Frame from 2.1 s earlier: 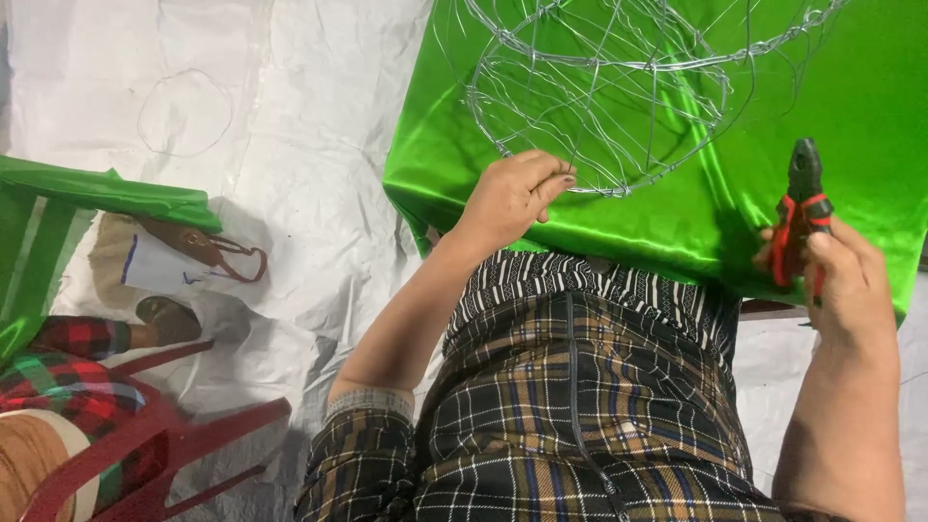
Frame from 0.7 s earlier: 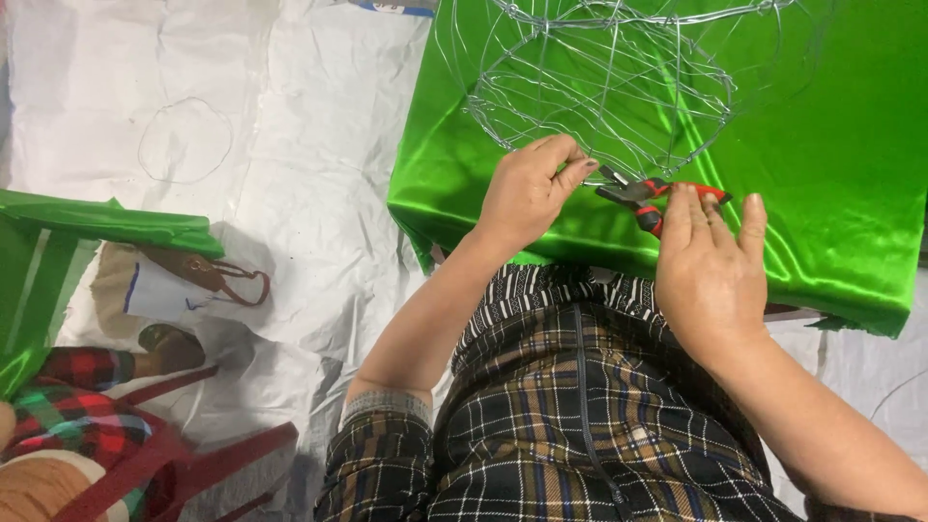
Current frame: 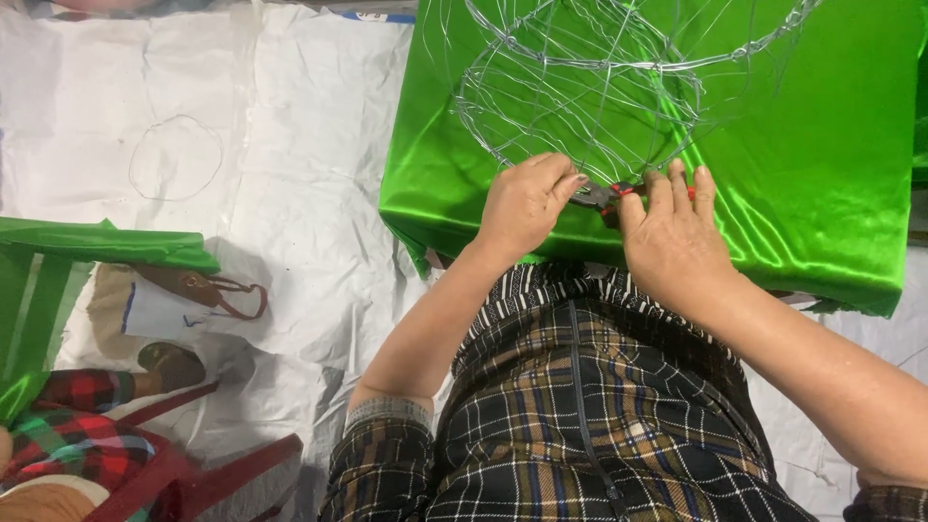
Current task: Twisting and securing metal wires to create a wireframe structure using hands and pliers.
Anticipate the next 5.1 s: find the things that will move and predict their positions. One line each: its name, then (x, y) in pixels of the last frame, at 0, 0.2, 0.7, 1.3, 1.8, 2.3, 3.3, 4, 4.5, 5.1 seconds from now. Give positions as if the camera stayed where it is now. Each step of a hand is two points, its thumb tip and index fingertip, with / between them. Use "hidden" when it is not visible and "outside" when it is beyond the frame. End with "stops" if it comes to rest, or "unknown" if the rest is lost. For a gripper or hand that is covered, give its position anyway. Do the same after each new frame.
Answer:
red and black pliers: (616, 199) (616, 200) (611, 202) (600, 210) (623, 240) (590, 253) (590, 262) (611, 258) (621, 271) (623, 272)
silver wireframe basket: (597, 83) (600, 86) (596, 84) (590, 90) (593, 96) (589, 101) (592, 99) (593, 109) (590, 124) (585, 126)
left hand: (578, 175)/(571, 189) (582, 177)/(574, 191) (575, 170)/(571, 187) (573, 173)/(570, 182) (568, 177)/(564, 187) (571, 178)/(567, 195) (565, 172)/(567, 193) (551, 186)/(545, 195) (550, 228)/(545, 199) (557, 214)/(552, 213)
right hand: (640, 222)/(637, 215) (644, 220)/(640, 217) (641, 222)/(638, 219) (630, 218)/(635, 216) (642, 277)/(641, 249) (596, 293)/(585, 270) (585, 269)/(575, 272) (599, 273)/(589, 253) (618, 291)/(608, 284) (617, 289)/(611, 286)

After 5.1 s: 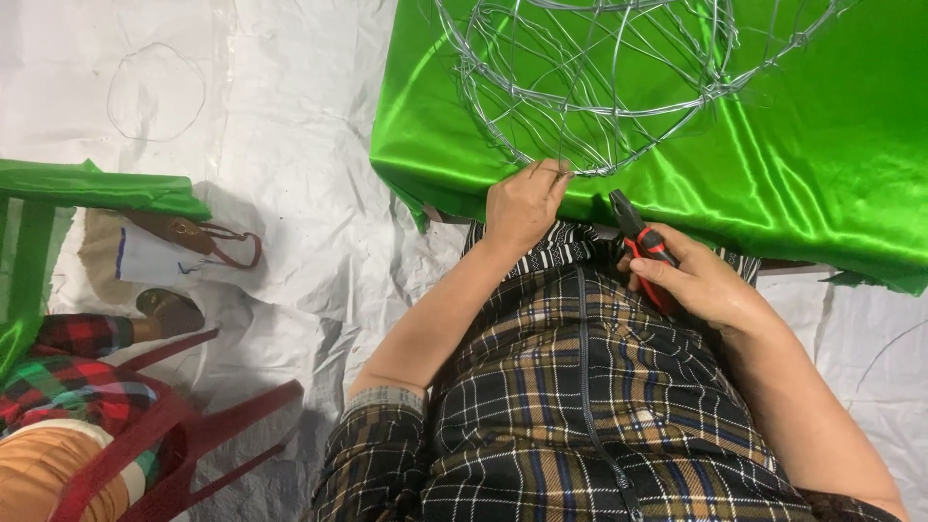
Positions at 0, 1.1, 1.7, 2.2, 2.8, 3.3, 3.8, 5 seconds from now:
red and black pliers: (641, 242) (655, 241) (663, 243) (666, 243) (663, 243) (663, 245) (665, 241) (699, 146)
silver wireframe basket: (612, 70) (631, 33) (643, 10) outside outside (652, 5) (628, 71) (641, 33)
left hand: (572, 174)/(565, 172) (595, 139)/(597, 111) (603, 118)/(622, 99) (614, 122)/(599, 110) (598, 18)/outside (577, 28)/outside (524, 125)/(524, 97) (550, 137)/(552, 101)
right hand: (632, 261)/(625, 257) (634, 276)/(634, 230) (644, 270)/(647, 227) (647, 271)/(649, 228) (659, 269)/(650, 228) (661, 269)/(654, 229) (662, 265)/(651, 234) (670, 160)/(676, 120)

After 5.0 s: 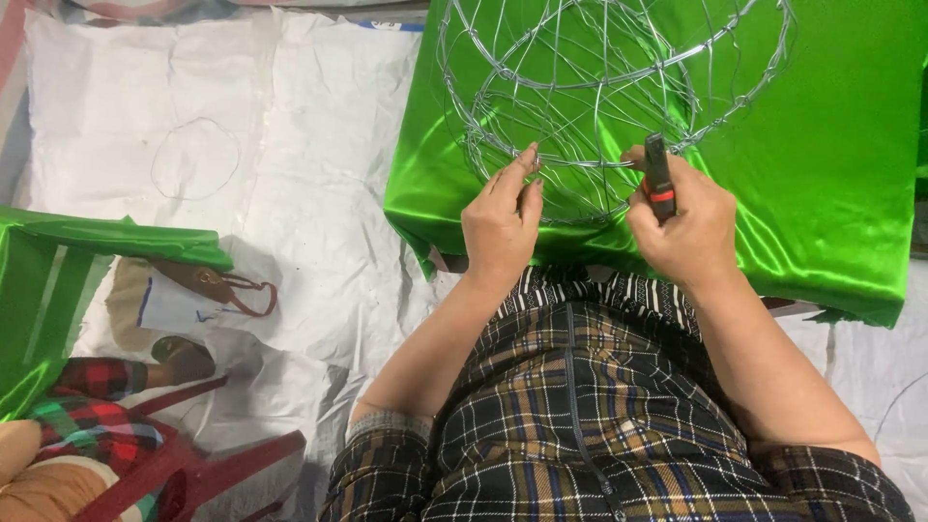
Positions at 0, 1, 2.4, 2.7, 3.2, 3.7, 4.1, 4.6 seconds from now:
red and black pliers: (660, 186) (729, 225) (637, 213) (631, 220) (622, 223) (621, 227) (618, 230) (599, 221)
silver wireframe basket: (602, 99) (581, 132) (581, 78) (575, 84) (565, 98) stops
left hand: (534, 179)/(534, 150) (596, 244)/(584, 209) (547, 85)/(556, 95) (541, 90)/(550, 99) (537, 101)/(547, 112) (533, 105)/(541, 117) (536, 103)/(541, 119) (528, 89)/(537, 100)
right hand: (638, 198)/(639, 165) (693, 232)/(696, 186) (631, 226)/(613, 208) (633, 233)/(593, 209) (631, 236)/(581, 220) (624, 238)/(576, 226) (614, 240)/(572, 235) (598, 241)/(585, 235)

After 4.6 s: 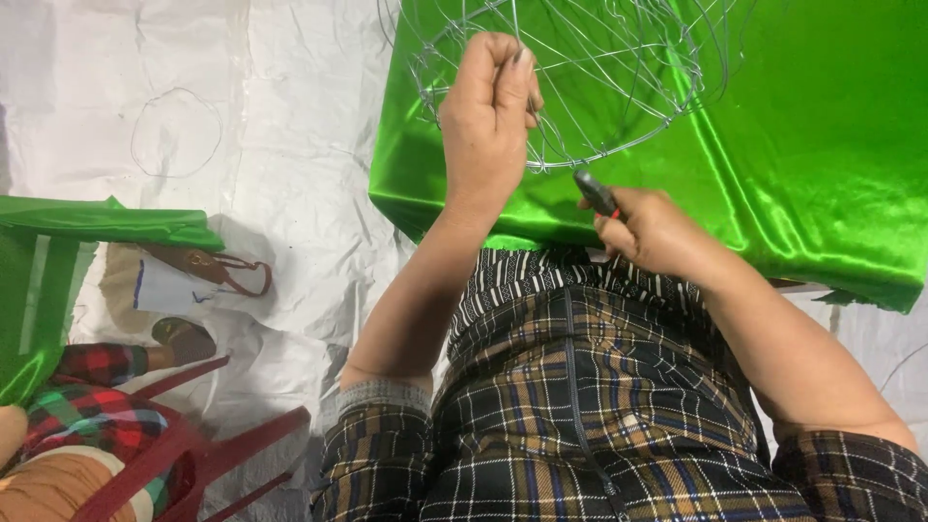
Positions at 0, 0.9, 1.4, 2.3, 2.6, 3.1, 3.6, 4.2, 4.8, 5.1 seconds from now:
red and black pliers: (600, 200) (611, 225) (654, 193) (688, 108) (663, 56) (684, 25) (680, 145) (656, 183) (637, 200) (641, 194)
silver wireframe basket: (558, 70) (561, 65) (591, 27) outside outside outside outside outside outside (582, 3)
left hand: (518, 61)/(529, 73) (524, 54)/(532, 68) outside outside outside outside outside (609, 28)/(606, 11) (591, 71)/(591, 62) (592, 83)/(592, 75)
right hand: (599, 223)/(585, 215) (605, 230)/(564, 221) (646, 196)/(614, 173) (646, 106)/(648, 82) (648, 64)/(649, 62) (666, 45)/(662, 43) (667, 140)/(646, 102) (641, 197)/(613, 161) (619, 223)/(596, 181) (625, 209)/(596, 178)

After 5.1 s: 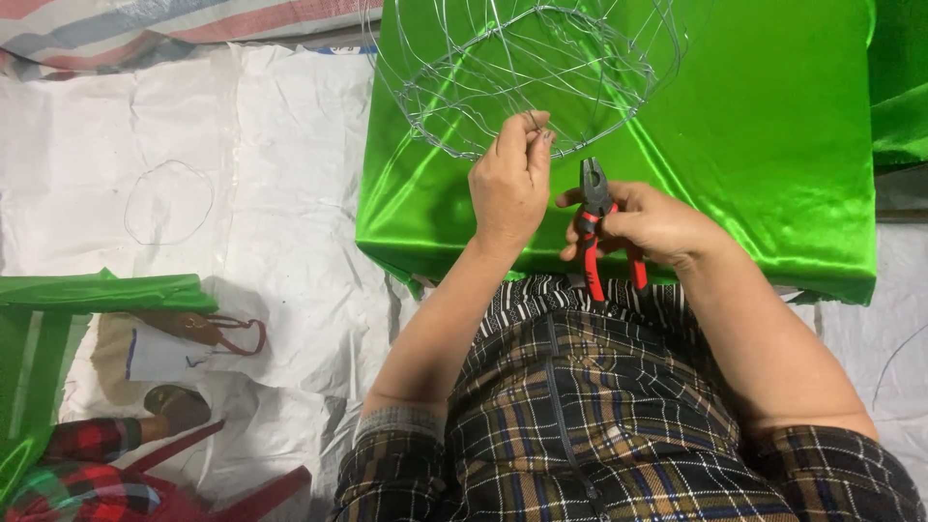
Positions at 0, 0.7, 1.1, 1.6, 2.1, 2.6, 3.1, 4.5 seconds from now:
red and black pliers: (602, 220) (603, 208) (602, 213) (583, 236) (577, 241) (569, 223) (579, 223) (574, 235)
silver wireframe basket: (525, 67) (522, 86) (523, 97) (526, 114) (525, 117) (513, 109) (518, 86) (521, 96)
left hand: (543, 130)/(542, 123) (538, 158)/(539, 153) (532, 178)/(538, 176) (526, 210)/(531, 210) (522, 204)/(525, 216) (502, 181)/(513, 188) (503, 146)/(521, 143) (499, 160)/(513, 156)
right hand: (589, 235)/(561, 210) (605, 219)/(570, 214) (611, 226)/(578, 227) (591, 249)/(564, 250) (557, 252)/(544, 244) (566, 249)/(568, 220) (569, 250)/(560, 238) (585, 270)/(585, 266)

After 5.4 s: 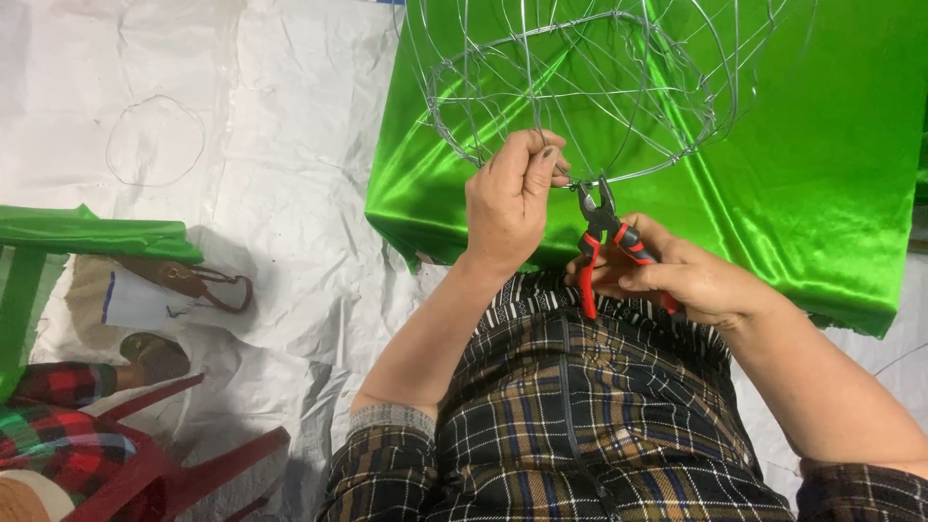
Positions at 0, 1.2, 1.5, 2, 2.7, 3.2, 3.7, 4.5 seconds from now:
red and black pliers: (608, 235) (609, 235) (611, 227) (595, 235) (595, 241) (599, 245) (597, 245) (600, 216)
left hand: (546, 152)/(555, 156) (536, 148)/(552, 149) (540, 146)/(553, 147) (541, 141)/(556, 138) (538, 136)/(557, 132) (533, 143)/(552, 141) (540, 146)/(558, 145) (547, 135)/(565, 132)
right hand: (625, 278)/(606, 241) (620, 271)/(598, 261) (615, 262)/(606, 232) (611, 264)/(589, 234) (596, 276)/(576, 228) (591, 273)/(568, 238) (589, 278)/(570, 261) (627, 240)/(613, 198)

